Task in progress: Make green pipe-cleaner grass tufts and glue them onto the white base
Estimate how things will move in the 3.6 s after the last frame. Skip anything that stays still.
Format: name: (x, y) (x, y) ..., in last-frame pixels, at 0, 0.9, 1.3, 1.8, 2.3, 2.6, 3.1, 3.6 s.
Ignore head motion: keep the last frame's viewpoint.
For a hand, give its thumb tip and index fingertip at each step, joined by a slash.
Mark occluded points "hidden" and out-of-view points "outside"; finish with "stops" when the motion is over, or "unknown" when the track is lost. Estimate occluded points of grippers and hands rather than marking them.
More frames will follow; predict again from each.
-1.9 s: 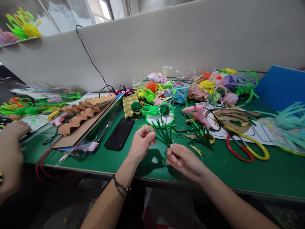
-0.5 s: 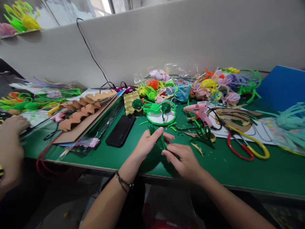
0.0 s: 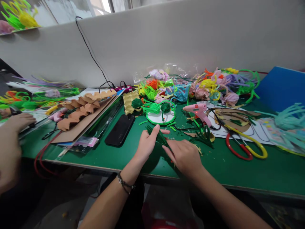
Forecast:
dark green pipe-cleaner grass tuft: (160, 139) (163, 137) (164, 132) (171, 127) (205, 115) (213, 116) (237, 109) (240, 108)
dark green pipe-cleaner ball with loop: (165, 108) (165, 108) (165, 108) (165, 108) (170, 105) (172, 104) (170, 106) (169, 109)
left hand: (160, 124)/(169, 133) (168, 130)/(164, 141) (162, 127)/(160, 129) (158, 123)/(159, 124) (169, 110)/(164, 104) (173, 108)/(166, 103) (168, 107)/(168, 103) (171, 103)/(168, 106)
right hand: (164, 146)/(166, 144) (169, 146)/(172, 154) (169, 143)/(172, 150) (174, 138)/(172, 146) (207, 127)/(196, 134) (214, 129)/(201, 134) (237, 122)/(219, 128) (236, 123)/(222, 128)

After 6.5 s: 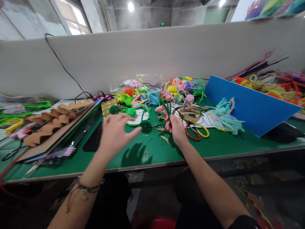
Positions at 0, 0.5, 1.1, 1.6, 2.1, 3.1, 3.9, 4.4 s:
dark green pipe-cleaner grass tuft: (167, 110) (174, 108) (149, 131) (146, 133) stops
dark green pipe-cleaner ball with loop: (146, 127) (150, 124) (131, 119) (126, 121) (131, 124) stops
pink hot glue gun: (162, 111) (162, 111) (162, 111) (162, 111) (161, 107) (155, 108) (154, 111) (156, 111)
right hand: (170, 112)/(166, 120) (176, 113)/(172, 121) (150, 136)/(153, 140) (169, 120)/(169, 123) (165, 114)/(168, 115) (153, 118)/(161, 120) (156, 117)/(160, 119) (159, 118)/(160, 119)

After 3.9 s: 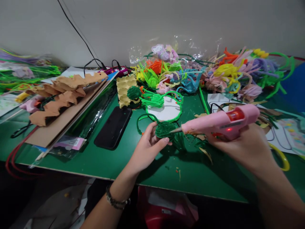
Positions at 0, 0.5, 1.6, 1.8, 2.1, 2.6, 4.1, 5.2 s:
dark green pipe-cleaner grass tuft: (179, 141) (179, 141) (179, 141) (179, 141) (179, 141) (179, 141) (182, 138) outside
dark green pipe-cleaner ball with loop: (164, 130) (163, 131) (163, 131) (163, 131) (163, 131) (163, 131) (153, 129) (158, 130)
pink hot glue gun: (223, 123) (221, 122) (224, 120) (226, 121) (223, 123) (222, 123) (190, 122) (190, 122)
left hand: (170, 138)/(162, 124) (170, 138)/(162, 124) (170, 139)/(164, 125) (169, 138)/(163, 125) (169, 138)/(164, 125) (169, 139)/(163, 125) (154, 130)/(151, 123) (160, 134)/(156, 122)
right hand: (214, 130)/(221, 135) (217, 132)/(221, 136) (211, 129)/(223, 134) (212, 130)/(222, 135) (216, 132)/(223, 137) (217, 131)/(226, 137) (189, 148)/(183, 133) (260, 100)/(260, 109)

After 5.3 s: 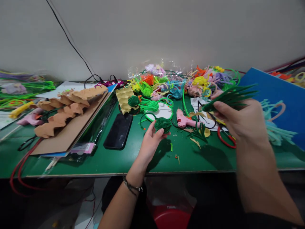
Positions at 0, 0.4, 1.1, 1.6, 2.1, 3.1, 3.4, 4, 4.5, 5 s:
dark green pipe-cleaner grass tuft: (229, 99) (193, 116) (186, 119) (183, 120) (176, 123) (172, 123) (170, 126) (172, 129) (173, 133) (151, 134)
dark green pipe-cleaner ball with loop: (163, 125) (165, 127) (166, 128) (166, 128) (162, 129) (157, 128) (156, 129) (157, 129) (159, 127) (152, 124)
left hand: (164, 128)/(159, 121) (169, 131)/(162, 118) (171, 133)/(165, 120) (172, 134)/(165, 119) (170, 130)/(160, 122) (161, 126)/(157, 122) (161, 126)/(156, 122) (164, 129)/(156, 123) (145, 120)/(159, 118) (143, 120)/(147, 135)
right hand: (210, 103)/(215, 109) (184, 120)/(188, 125) (175, 124)/(185, 131) (174, 125)/(176, 126) (168, 127)/(173, 130) (169, 127)/(171, 119) (178, 123)/(178, 118) (187, 117)/(176, 121) (199, 113)/(174, 117) (187, 114)/(183, 114)

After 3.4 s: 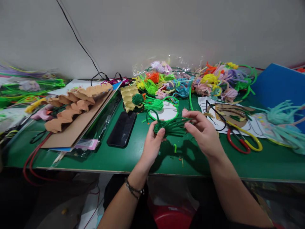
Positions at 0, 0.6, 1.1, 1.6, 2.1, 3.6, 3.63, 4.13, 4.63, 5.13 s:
dark green pipe-cleaner grass tuft: (175, 127) (177, 130) (178, 134) (155, 134) stops
dark green pipe-cleaner ball with loop: (160, 128) (161, 129) (163, 127) (157, 124) stops
translucent glue stick: hidden hidden hidden hidden hidden (106, 123) (106, 123) (106, 123) (111, 110) (127, 116)
stack of cardboard sheets and egg-carton strips: (77, 113) (77, 113) (77, 113) (77, 113) (77, 113) (72, 99) (72, 99) (75, 104) stops
left hand: (165, 126)/(160, 122) (168, 130)/(160, 123) (148, 119)/(163, 118) (146, 119)/(150, 135) (149, 119)/(151, 135) (88, 120)/(94, 115) (87, 120)/(94, 115) (97, 125)/(98, 127) (99, 113)/(99, 119) (111, 113)/(110, 119)
right hand: (184, 123)/(183, 118) (194, 117)/(182, 121) (208, 114)/(179, 117) (194, 114)/(190, 115) (210, 117)/(208, 118) (212, 122)/(206, 122) (211, 122)/(206, 122) (209, 123)/(203, 123) (210, 123)/(205, 124) (206, 123)/(202, 125)

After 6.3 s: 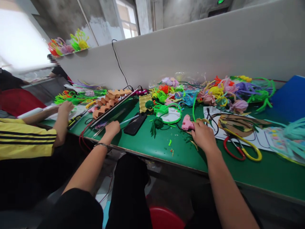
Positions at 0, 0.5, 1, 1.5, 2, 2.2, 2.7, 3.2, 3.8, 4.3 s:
pink hot glue gun: (188, 124) (188, 124) (188, 124) (188, 124) (188, 124) (188, 124) (188, 124) (187, 123) (188, 122) (195, 111)
translucent glue stick: (126, 122) (112, 103) (111, 98) (109, 97) (117, 104) (116, 105) (145, 119) (162, 110) (165, 122) (173, 135)
stack of cardboard sheets and egg-carton strips: (110, 104) (111, 100) (108, 98) (106, 96) (109, 103) (107, 107) stops
left hand: (116, 125)/(118, 126) (113, 108)/(113, 109) (111, 107)/(111, 107) (104, 108)/(107, 106) (117, 112)/(119, 113) (118, 114)/(121, 116) (139, 127)/(147, 124) (165, 117)/(169, 117) (167, 130)/(167, 134) (176, 135)/(180, 140)
right hand: (193, 130)/(192, 125) (193, 130)/(192, 125) (193, 130)/(192, 125) (193, 129)/(192, 125) (194, 129)/(192, 124) (194, 129)/(192, 125) (194, 128)/(192, 126) (187, 125)/(190, 126) (191, 125)/(192, 123) (195, 115)/(194, 112)

